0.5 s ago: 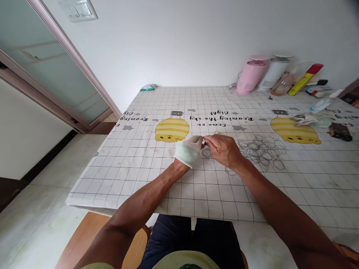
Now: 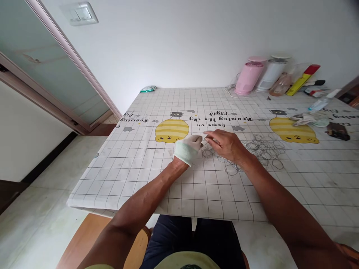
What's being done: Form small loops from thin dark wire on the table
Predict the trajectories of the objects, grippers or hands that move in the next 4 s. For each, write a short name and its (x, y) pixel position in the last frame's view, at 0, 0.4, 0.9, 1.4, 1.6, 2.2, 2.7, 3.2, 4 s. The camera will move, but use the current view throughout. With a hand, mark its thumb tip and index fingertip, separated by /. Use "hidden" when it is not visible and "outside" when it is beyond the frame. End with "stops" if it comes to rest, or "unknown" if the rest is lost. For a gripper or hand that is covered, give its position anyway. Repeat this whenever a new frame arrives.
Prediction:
left hand: (200, 140)/(202, 147) (195, 132)/(198, 139) (203, 138)/(204, 143) (197, 136)/(201, 139) (196, 131)/(198, 131) (198, 135)/(201, 134) (196, 127)/(198, 132) (204, 138)/(203, 141) (197, 136)/(202, 137)
right hand: (208, 140)/(204, 135) (199, 146)/(199, 153) (212, 135)/(208, 134) (210, 139)/(205, 140) (208, 143)/(203, 144) (205, 147)/(200, 147) (210, 141)/(204, 140) (217, 134)/(210, 133) (208, 139)/(207, 135)

